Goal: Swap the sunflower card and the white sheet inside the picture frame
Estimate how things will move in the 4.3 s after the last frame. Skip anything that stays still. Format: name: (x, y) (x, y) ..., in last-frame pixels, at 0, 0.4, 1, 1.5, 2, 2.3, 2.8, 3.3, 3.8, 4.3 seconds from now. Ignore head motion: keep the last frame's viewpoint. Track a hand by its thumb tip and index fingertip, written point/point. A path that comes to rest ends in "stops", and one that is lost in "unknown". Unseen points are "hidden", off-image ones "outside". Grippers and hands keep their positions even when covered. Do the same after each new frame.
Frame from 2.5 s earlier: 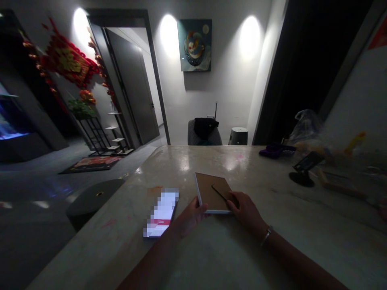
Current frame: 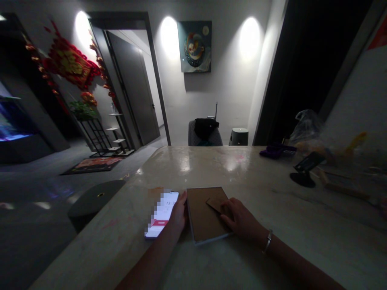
brown backing board with stand: (209, 213) (210, 212) (211, 210) (214, 202) (233, 187) (249, 186) (250, 186) (243, 187) (246, 187) (246, 187)
left hand: (189, 191)/(191, 191) (189, 191)/(191, 191) (189, 193)/(189, 189) (190, 196)/(185, 187) (189, 202)/(187, 189) (189, 202)/(189, 191) (190, 202)/(192, 193) (194, 206)/(191, 196) (200, 210)/(198, 198) (202, 216)/(199, 203)
right hand: (224, 217)/(221, 208) (224, 215)/(221, 207) (226, 211)/(223, 204) (227, 207)/(225, 202) (238, 194)/(234, 191) (247, 194)/(245, 190) (249, 197)/(244, 195) (245, 202)/(247, 209) (235, 203)/(233, 206) (233, 207)/(227, 202)

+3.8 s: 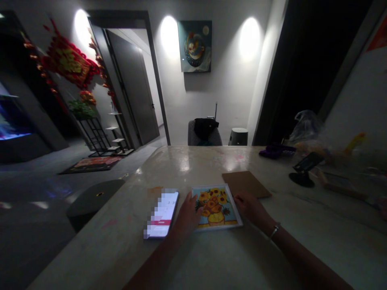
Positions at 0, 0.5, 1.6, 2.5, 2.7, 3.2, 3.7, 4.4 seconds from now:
sunflower card with white back: (213, 207) (214, 207) (215, 206) (214, 207) (214, 206) (214, 204) (214, 201) (221, 192)
left hand: (201, 207)/(199, 196) (203, 213)/(200, 200) (210, 217)/(202, 201) (208, 216)/(200, 201) (209, 215)/(201, 201) (215, 215)/(205, 199) (214, 208)/(209, 198) (206, 198)/(200, 187)
right hand: (235, 200)/(233, 204) (234, 205)/(228, 199) (224, 218)/(221, 201) (225, 223)/(224, 199) (223, 222)/(222, 200) (220, 226)/(219, 202) (223, 217)/(215, 200) (230, 197)/(225, 195)

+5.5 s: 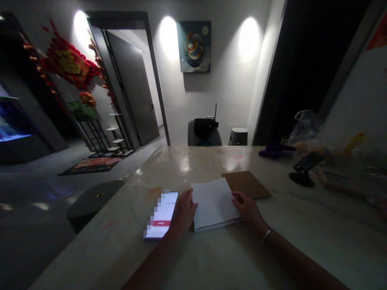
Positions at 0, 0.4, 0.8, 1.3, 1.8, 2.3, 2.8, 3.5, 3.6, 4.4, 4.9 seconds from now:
brown backing board with stand: (246, 185) (246, 185) (246, 185) (246, 185) (246, 185) (242, 185) (244, 182) (242, 175) (240, 175) (214, 198) (213, 198)
left hand: (194, 204)/(194, 188) (194, 206)/(198, 197) (193, 209)/(199, 201) (193, 210)/(199, 202) (192, 209)/(199, 202) (201, 211)/(200, 202) (201, 212)/(200, 202) (201, 213)/(199, 202) (201, 212)/(200, 202) (197, 209)/(203, 202) (191, 206)/(199, 197)
right hand: (233, 199)/(231, 194) (234, 201)/(230, 198) (233, 202)/(229, 202) (233, 202)/(229, 196) (231, 205)/(226, 200) (255, 188)/(259, 182) (257, 184)/(256, 184) (248, 186)/(248, 182) (246, 188)/(246, 183) (229, 206)/(225, 201) (232, 198)/(231, 193)

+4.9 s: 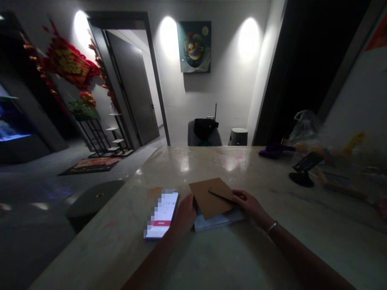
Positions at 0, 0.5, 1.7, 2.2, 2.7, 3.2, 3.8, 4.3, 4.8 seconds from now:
brown backing board with stand: (214, 197) (216, 202) (216, 205) stops
left hand: (192, 206)/(199, 197) (192, 202)/(194, 192) (194, 207)/(197, 197) (201, 211)/(197, 198) (207, 220)/(200, 199) (206, 212)/(201, 198) (206, 228)/(201, 200) (196, 207)/(196, 196) (195, 202)/(194, 193)
right hand: (233, 198)/(232, 192) (238, 201)/(237, 200) (237, 203)/(231, 195) (236, 209)/(230, 198) (239, 210)/(230, 199) (236, 208)/(227, 197) (233, 224)/(227, 197) (236, 201)/(230, 197) (226, 214)/(219, 201)

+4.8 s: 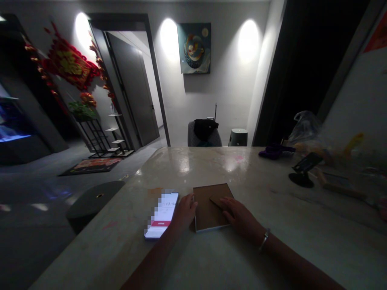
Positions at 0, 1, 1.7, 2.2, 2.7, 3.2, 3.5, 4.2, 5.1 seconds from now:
white picture frame: (216, 207) (215, 210) (216, 211) (217, 211) (219, 188) (218, 204) (218, 207) (218, 214) (219, 214)
brown backing board with stand: (216, 206) (215, 209) (216, 210) (217, 211) (223, 189) hidden hidden hidden hidden
sunflower card with white back: hidden hidden hidden hidden hidden (217, 203) (217, 205) (217, 214) (219, 213)
left hand: (195, 202)/(194, 194) (196, 205)/(197, 198) (191, 206)/(200, 187) (197, 200)/(196, 206) (200, 199)/(199, 194) (200, 204)/(197, 193) (198, 208)/(199, 197) (195, 194)/(198, 206) (198, 195)/(201, 212)
right hand: (226, 214)/(219, 201) (225, 212)/(222, 201) (239, 201)/(233, 184) (227, 221)/(221, 201) (231, 199)/(228, 192) (224, 211)/(216, 204) (230, 210)/(225, 208) (244, 189)/(240, 203) (236, 194)/(236, 207)

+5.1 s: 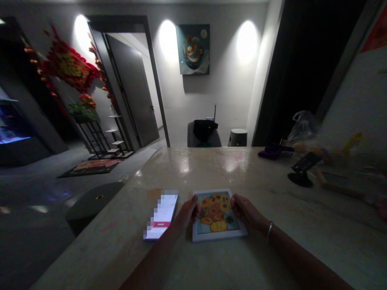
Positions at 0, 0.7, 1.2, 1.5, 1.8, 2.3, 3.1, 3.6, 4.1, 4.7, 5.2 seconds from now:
white picture frame: (216, 213) (214, 212) (216, 190) (215, 186) (219, 189) (212, 196) (209, 197) (213, 194) (212, 196) (208, 214) (209, 214)
brown backing board with stand: hidden hidden (206, 197) (208, 191) (217, 190) (212, 194) (209, 195) (213, 194) (212, 195) (208, 213) (209, 212)
sunflower card with white back: (216, 213) (214, 211) (216, 189) (216, 186) hidden hidden hidden hidden hidden hidden hidden
right hand: (234, 194)/(233, 207) (213, 247)/(211, 237) (221, 209)/(220, 209) (224, 205)/(225, 206) (227, 200)/(222, 195) (224, 206)/(220, 206) (226, 201)/(229, 190) (224, 204)/(224, 195) (225, 204)/(221, 197) (220, 218)/(217, 207) (223, 215)/(220, 206)

